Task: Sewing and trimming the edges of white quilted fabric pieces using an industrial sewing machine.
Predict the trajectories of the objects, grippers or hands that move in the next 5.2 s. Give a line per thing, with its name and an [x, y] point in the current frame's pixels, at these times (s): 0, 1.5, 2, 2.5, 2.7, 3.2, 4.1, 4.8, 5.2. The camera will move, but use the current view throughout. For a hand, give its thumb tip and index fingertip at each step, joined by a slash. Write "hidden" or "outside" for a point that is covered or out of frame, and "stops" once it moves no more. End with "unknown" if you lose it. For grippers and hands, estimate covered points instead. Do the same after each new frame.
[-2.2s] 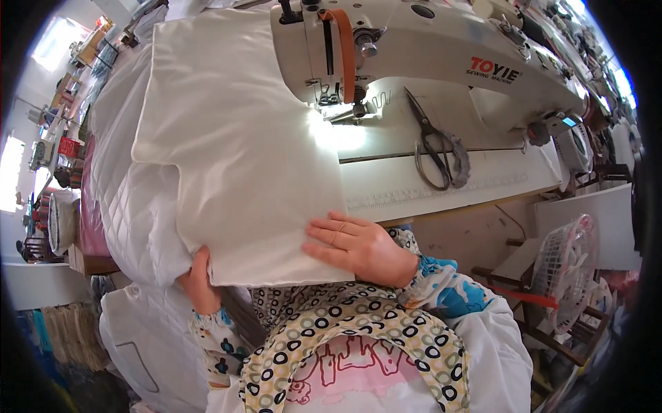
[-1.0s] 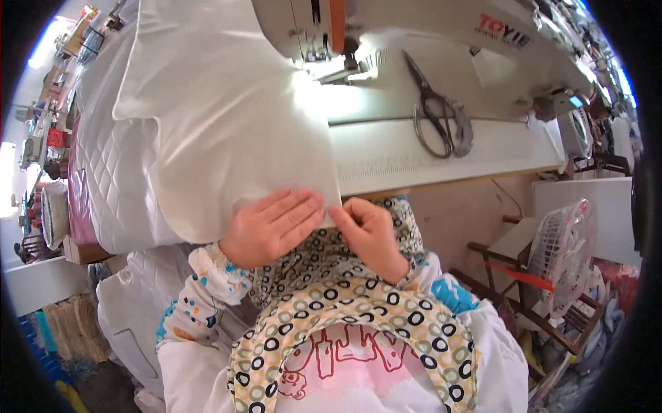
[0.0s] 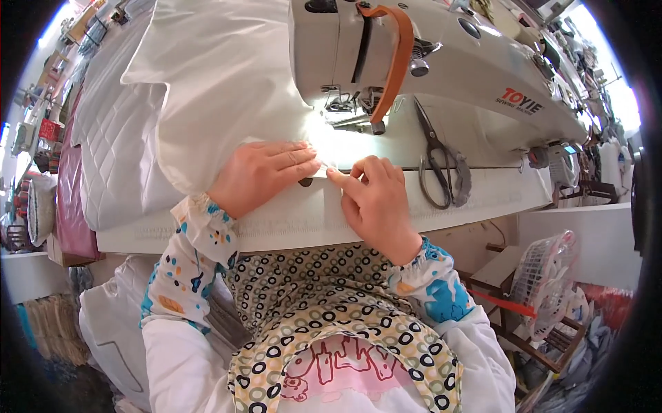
white satin quilted fabric cover: [212, 98] [209, 70] [209, 52] [190, 55] [188, 51] [200, 56] [195, 61] [194, 66] [192, 66]
large black tailor's scissors: [434, 148] [434, 148] [434, 148] [434, 148] [434, 148] [434, 148] [434, 148] [445, 164] [358, 220]
left hand: [294, 178]/[313, 163] [284, 118]/[303, 113] [272, 121]/[294, 113] [270, 114]/[288, 107] [268, 116]/[284, 107] [271, 121]/[294, 113] [307, 109]/[304, 108] [306, 102]/[297, 99] [293, 111]/[282, 109]
right hand: [351, 192]/[332, 173] [389, 111]/[391, 111] [375, 104]/[374, 106] [365, 103]/[363, 96] [366, 103]/[364, 96] [375, 105]/[375, 106] [417, 162]/[416, 152] [451, 202]/[459, 180] [355, 237]/[350, 244]

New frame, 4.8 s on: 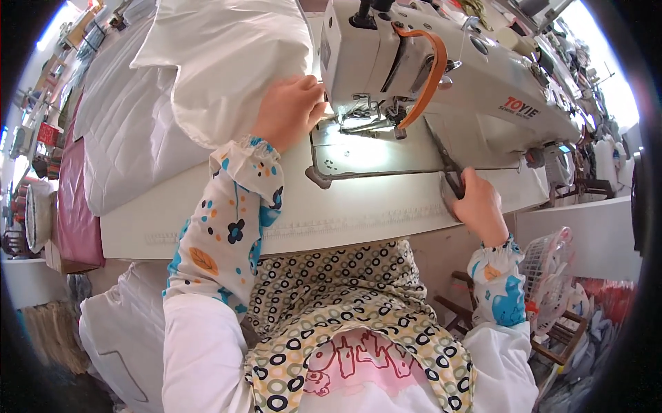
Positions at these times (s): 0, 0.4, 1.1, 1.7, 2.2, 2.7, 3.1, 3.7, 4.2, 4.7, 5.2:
white satin quilted fabric cover: [217, 67] [221, 65] [233, 57] [202, 116] [167, 164] [191, 167] [191, 167] [191, 167] [191, 167] [191, 167] [181, 170]
large black tailor's scissors: [449, 165] [380, 215] [353, 172] [442, 189] stops
left hand: [322, 107]/[314, 105] [310, 116]/[300, 114] [305, 119]/[295, 116] [218, 268]/[207, 269] [142, 300]/[138, 305] [306, 135]/[304, 131] [330, 128]/[327, 126] [321, 128]/[318, 127] [324, 125]/[315, 128] [320, 132]/[318, 137] [268, 196]/[282, 170]
right hand: [456, 200]/[462, 180] [377, 232]/[369, 240] [374, 157]/[334, 200] [529, 165]/[531, 160] [568, 132]/[575, 116] [578, 128]/[578, 119] [576, 131]/[577, 121] [577, 110]/[585, 119] [470, 155]/[471, 150] [412, 107]/[408, 99] [435, 108]/[444, 102]

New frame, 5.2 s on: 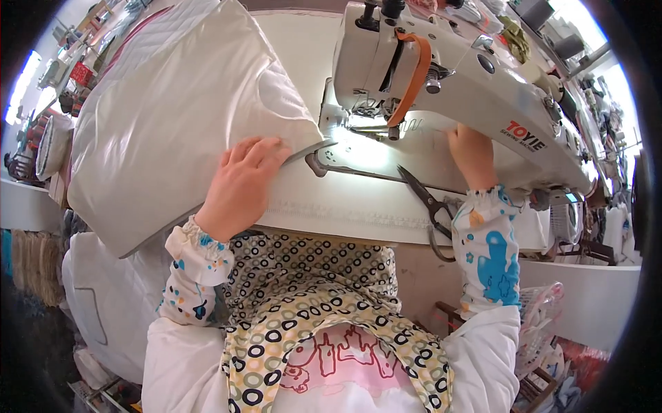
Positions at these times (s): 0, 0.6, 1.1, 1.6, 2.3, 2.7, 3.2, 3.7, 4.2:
white satin quilted fabric cover: [181, 124] [178, 114] [140, 82] [187, 177] outside [264, 41] [274, 45] [272, 48] [270, 51]
left hand: [262, 173]/[279, 151] [179, 198]/[193, 167] [302, 56]/[307, 53] [226, 26]/[236, 19] [312, 99]/[317, 90] [320, 150]/[327, 138] [324, 139]/[325, 126] [327, 146]/[335, 140] [327, 144]/[335, 139]
right hand: [446, 127]/[456, 123] [263, 167]/[256, 148] [285, 156]/[289, 168] [324, 169]/[325, 150] [334, 162]/[339, 166] [340, 153]/[346, 156] [352, 145]/[357, 146] [352, 138]/[362, 133] [353, 144]/[359, 143]

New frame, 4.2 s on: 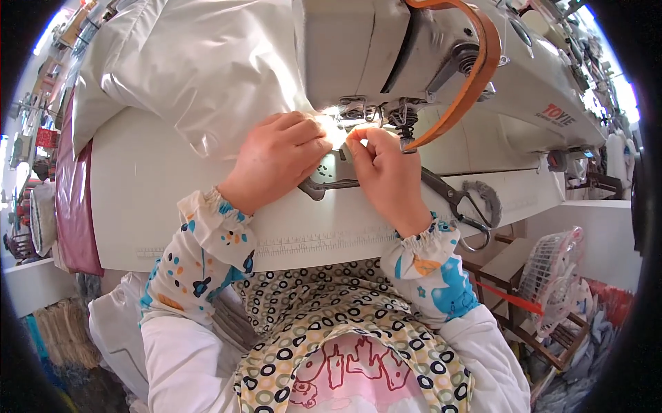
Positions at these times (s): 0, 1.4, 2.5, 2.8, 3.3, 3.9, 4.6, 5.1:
white satin quilted fabric cover: [202, 72] [211, 69] [211, 59] [205, 57] [208, 61] [206, 51] [189, 54] [179, 63]
large black tailor's scissors: [454, 198] [454, 198] [454, 198] [454, 198] [454, 198] [454, 198] [454, 196] [346, 226]
left hand: [319, 152]/[327, 145] [310, 151]/[324, 139] [309, 152]/[323, 141] [307, 155]/[319, 141] [306, 152]/[318, 138] [303, 145]/[317, 135] [302, 95]/[299, 89] [278, 110]/[272, 107]
right hand: [350, 143]/[357, 140] [348, 163]/[345, 153] [401, 142]/[409, 137] [407, 127]/[408, 125] [417, 124]/[429, 137] [416, 129]/[417, 124] [472, 226]/[478, 200] [357, 230]/[331, 261]

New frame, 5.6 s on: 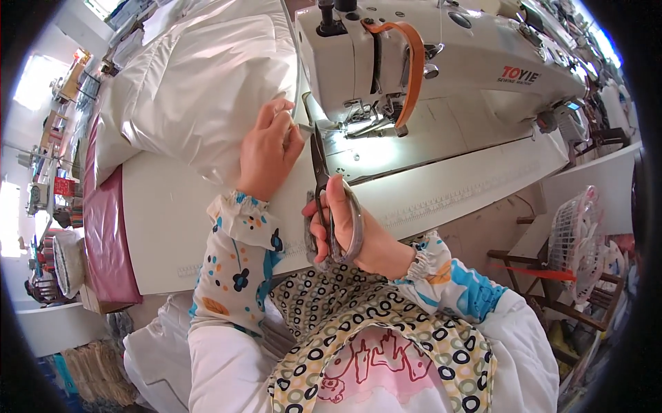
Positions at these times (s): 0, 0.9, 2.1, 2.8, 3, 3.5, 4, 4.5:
white satin quilted fabric cover: [202, 98] [246, 183] [249, 188] stops
large black tailor's scissors: [324, 186] [388, 257] [403, 277] [401, 275] [400, 275] [401, 277] stops
left hand: [295, 131]/[290, 129] [337, 270]/[327, 246] [324, 273]/[326, 270] [324, 272]/[322, 270] [337, 264]/[333, 263] [334, 264]/[331, 263] [329, 276]/[326, 273] [330, 275]/[327, 271]
right hand: [338, 174]/[308, 219] [421, 265]/[395, 280] [431, 280]/[414, 294] stops

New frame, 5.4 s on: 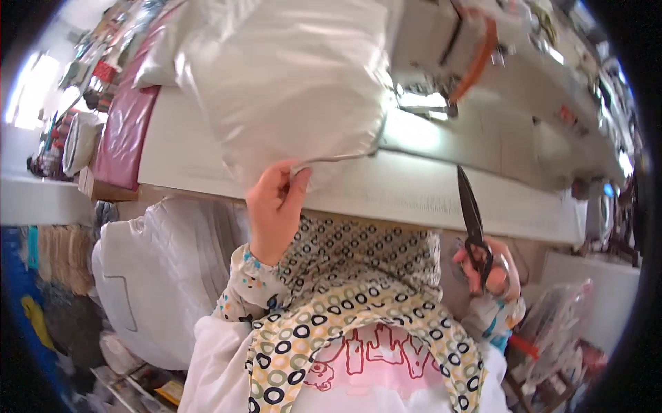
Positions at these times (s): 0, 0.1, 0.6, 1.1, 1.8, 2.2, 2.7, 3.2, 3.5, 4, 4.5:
white satin quilted fabric cover: [284, 77] [282, 66] [278, 39] [267, 44] [270, 79] [268, 80] [264, 86] stops
large black tailor's scissors: [476, 237] [479, 234] [491, 215] [326, 150] [318, 128] [352, 123] [330, 219] [327, 214] [325, 218] stops
left hand: [311, 183]/[307, 166] [294, 162]/[294, 159] [290, 141]/[296, 146] [273, 172]/[267, 175] [276, 168]/[271, 159] [261, 173]/[259, 168] [258, 176]/[258, 172] [259, 175]/[256, 170] [270, 166]/[266, 157] [260, 162]/[259, 156] [256, 169]/[256, 166]
right hand: [490, 278]/[468, 243] [485, 265]/[474, 237] [475, 229]/[487, 220] [337, 182]/[346, 149] [327, 156]/[336, 140] [339, 157]/[347, 135] [340, 227]/[336, 248] [332, 222]/[331, 244] [324, 225]/[327, 242] [329, 232]/[328, 245] [332, 228]/[329, 244]

